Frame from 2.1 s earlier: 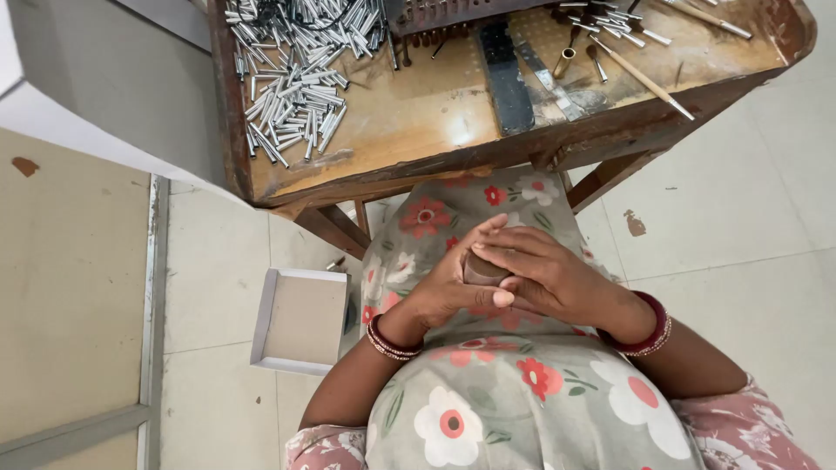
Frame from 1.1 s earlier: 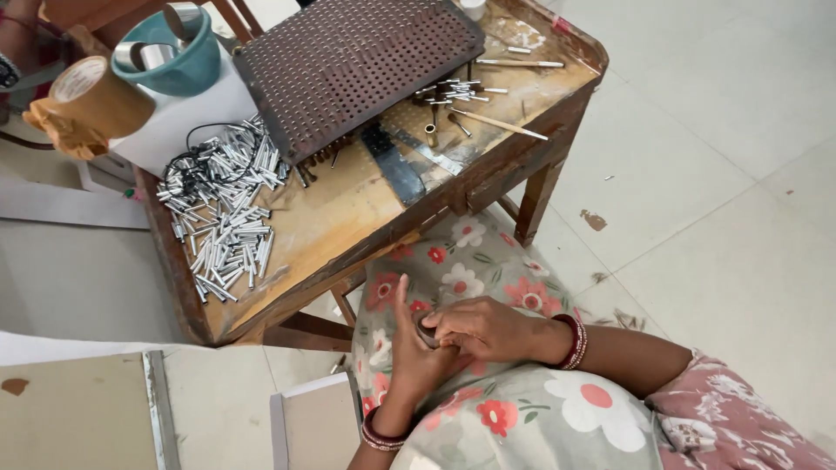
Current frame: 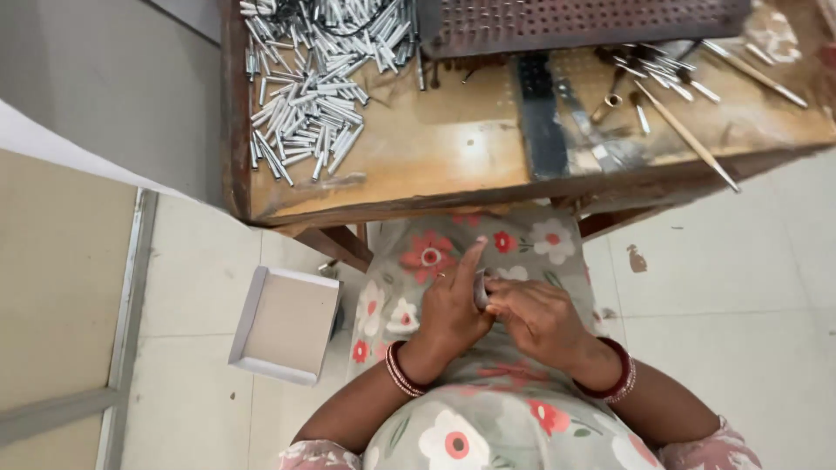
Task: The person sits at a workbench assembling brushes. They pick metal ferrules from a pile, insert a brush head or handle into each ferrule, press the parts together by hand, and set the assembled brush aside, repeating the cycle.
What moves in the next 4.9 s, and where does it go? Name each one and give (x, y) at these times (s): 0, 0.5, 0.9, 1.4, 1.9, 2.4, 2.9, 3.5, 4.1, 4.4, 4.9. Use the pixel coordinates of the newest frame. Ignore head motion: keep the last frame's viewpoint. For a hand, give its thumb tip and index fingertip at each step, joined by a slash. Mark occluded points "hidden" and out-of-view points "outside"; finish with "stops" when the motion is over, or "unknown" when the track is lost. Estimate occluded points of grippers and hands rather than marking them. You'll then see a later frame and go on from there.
bundle of brown bristles: hidden hidden hidden (567, 269) (482, 181) (497, 117) (505, 125) (534, 102) (503, 105) (497, 114) (498, 101)
wide shiny metal ring: (481, 290) (469, 291) (520, 261) (591, 267) hidden hidden hidden hidden hidden hidden hidden
left hand: (496, 305)/(474, 242) (484, 295)/(465, 241) (538, 279)/(528, 200) (582, 292)/(589, 213) (505, 209)/(467, 135) (489, 160)/(503, 92) (493, 168)/(511, 110) (509, 161)/(541, 73) (506, 164)/(496, 82) (500, 158)/(500, 115) (502, 162)/(500, 101)
right hand: (499, 307)/(495, 301) (493, 299)/(486, 291) (534, 275)/(532, 265) (612, 286)/(618, 276) (695, 288)/(705, 271) (599, 240)/(601, 231) (616, 306)/(618, 301) (555, 161)/(564, 101) (520, 154)/(507, 121) (516, 148)/(498, 116) (536, 68)/(533, 33)

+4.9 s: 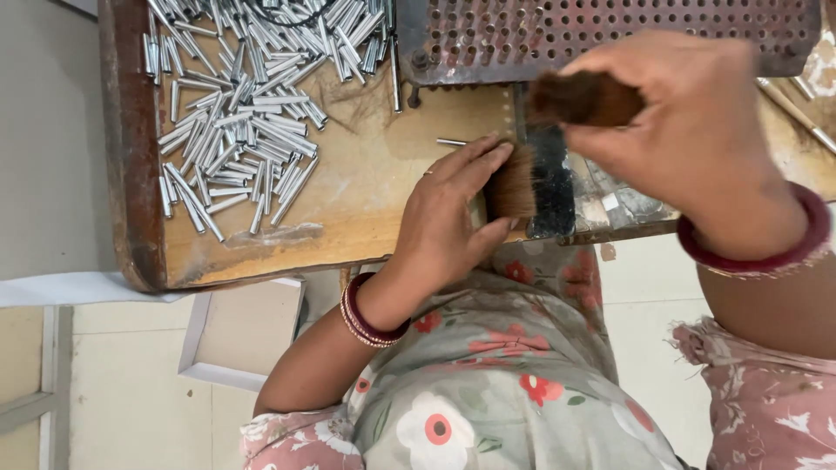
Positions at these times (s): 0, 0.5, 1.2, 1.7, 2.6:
bundle of brown bristles: (512, 183) (518, 157) (529, 147) stops
left hand: (506, 226)/(507, 147) (512, 218)/(484, 126) (471, 177)/(449, 113) (498, 221)/(491, 124) (466, 195)/(459, 112)
right hand: (567, 123)/(569, 72) (524, 144)/(521, 97) (519, 220)/(525, 181) (539, 215)/(557, 172) (488, 221)/(502, 151)

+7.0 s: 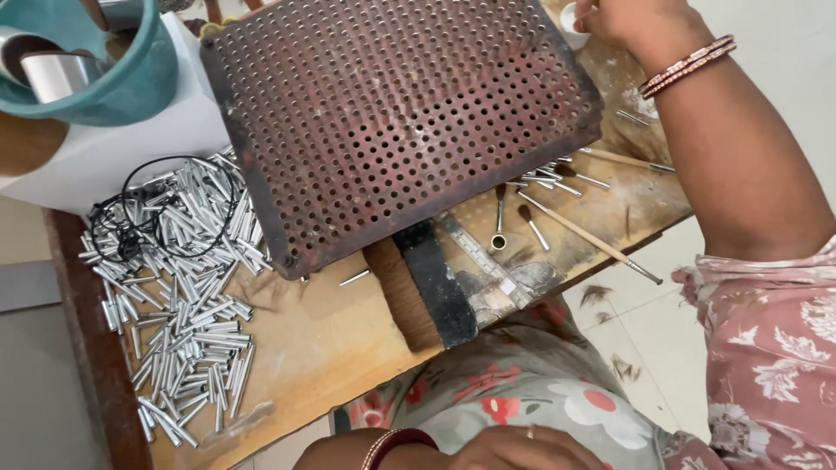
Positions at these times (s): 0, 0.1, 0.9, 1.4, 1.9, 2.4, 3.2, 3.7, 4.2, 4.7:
left hand: outside (457, 468)/(466, 462) (249, 346)/(227, 341) (259, 343)/(246, 339) (284, 349)/(257, 338) (408, 353)/(335, 300) (283, 443)/(308, 314) (363, 355)/(335, 330) (398, 340)/(391, 331) (412, 382)/(411, 387)
right hand: (580, 24)/(588, 14) (584, 30)/(583, 24) (736, 45)/(743, 42) (363, 253)/(376, 246) (442, 280)/(456, 269) unknown

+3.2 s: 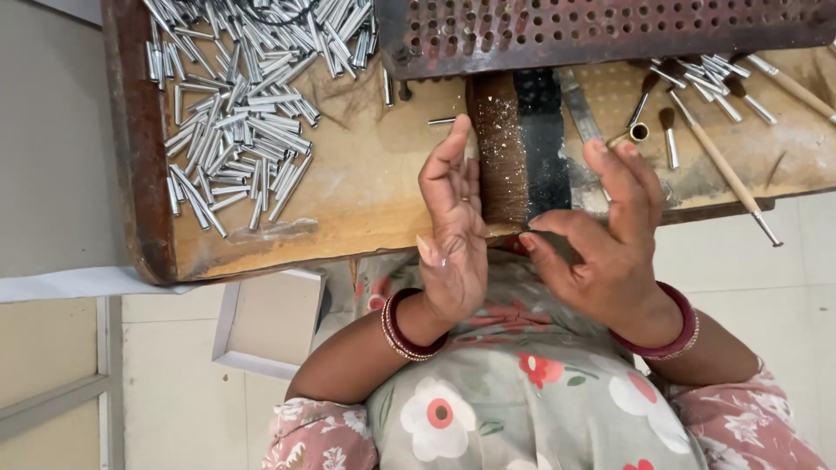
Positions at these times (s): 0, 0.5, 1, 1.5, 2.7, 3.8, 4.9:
small brass tube: (630, 136) (630, 136) (630, 136) (630, 136) (630, 136) (630, 136) (645, 128)
wooden push rod with thin metal tip: (724, 167) (724, 167) (724, 167) (724, 167) (724, 167) (765, 117) (766, 109)
left hand: (413, 239)/(445, 136) (473, 208)/(464, 167) (503, 213)/(501, 200) (563, 230)/(545, 242) (637, 168)/(649, 64) (573, 37)/(585, 13) (460, 164)/(432, 175)
right hand: (529, 229)/(546, 216) (507, 193)/(518, 192) (541, 198)/(556, 198) (569, 232)/(588, 227) (680, 121)/(678, 125) (761, 119)/(767, 127) (641, 150)/(651, 120)

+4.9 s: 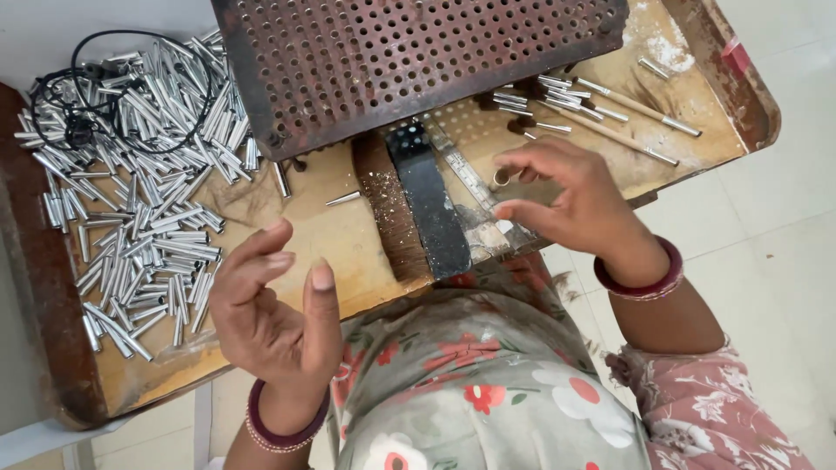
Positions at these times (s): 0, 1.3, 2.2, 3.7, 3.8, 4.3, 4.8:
silver metal ferrule: (344, 198) (344, 198) (344, 198) (468, 288) (469, 290) (454, 293) (455, 297)
left hand: (324, 261)/(307, 274) (309, 269)/(319, 250) (485, 260)/(490, 270) (446, 293)/(446, 278) (446, 293)/(445, 279) (434, 297)/(439, 286) (443, 302)/(440, 292)
right hand: (504, 196)/(505, 169) (497, 169)/(510, 162) (520, 273)/(516, 241) (501, 280)/(499, 271) (498, 285)/(499, 274) (474, 356)/(475, 274) (502, 392)/(477, 265)

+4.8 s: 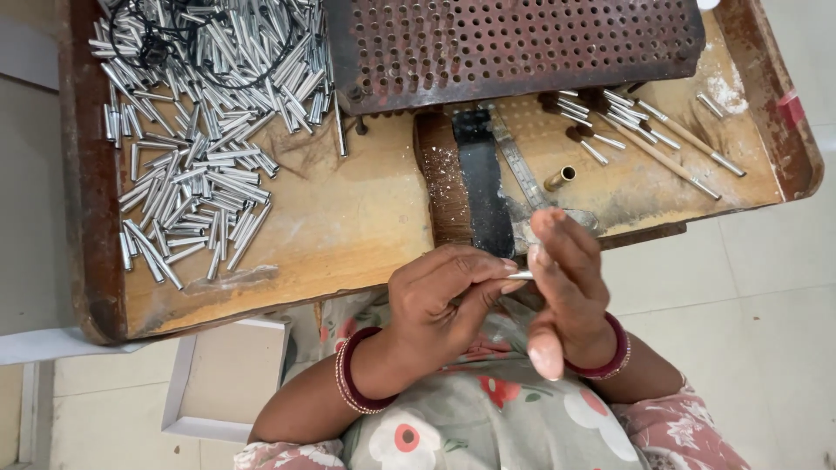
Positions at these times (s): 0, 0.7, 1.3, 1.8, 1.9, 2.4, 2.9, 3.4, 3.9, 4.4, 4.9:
wooden push rod with thin metal tip: (654, 154) (680, 149) (570, 239) (541, 256) (543, 255) (606, 161) stops
silver metal ferrule: (516, 274) (450, 239) (427, 217) (452, 226) (456, 228) (517, 279) (516, 287) (522, 291) (547, 282) (583, 264) (587, 246)
left hand: (501, 278)/(504, 266) (457, 247)/(449, 235) (423, 225)/(425, 207) (451, 231)/(451, 223) (456, 232)/(456, 226) (518, 287)/(514, 269) (488, 272)/(494, 269) (488, 273)/(495, 268) (532, 292)/(549, 284) (537, 327)/(530, 285) (549, 318)/(533, 289)
right hand: (562, 368)/(556, 241) (656, 159)/(668, 152) (587, 236)/(597, 230) (551, 260)/(559, 253) (560, 251)/(567, 245) (519, 298)/(526, 264) (522, 298)/(529, 277) (519, 300)/(531, 286) (542, 312)/(567, 294) (588, 272)/(585, 262) (595, 256)/(597, 248)

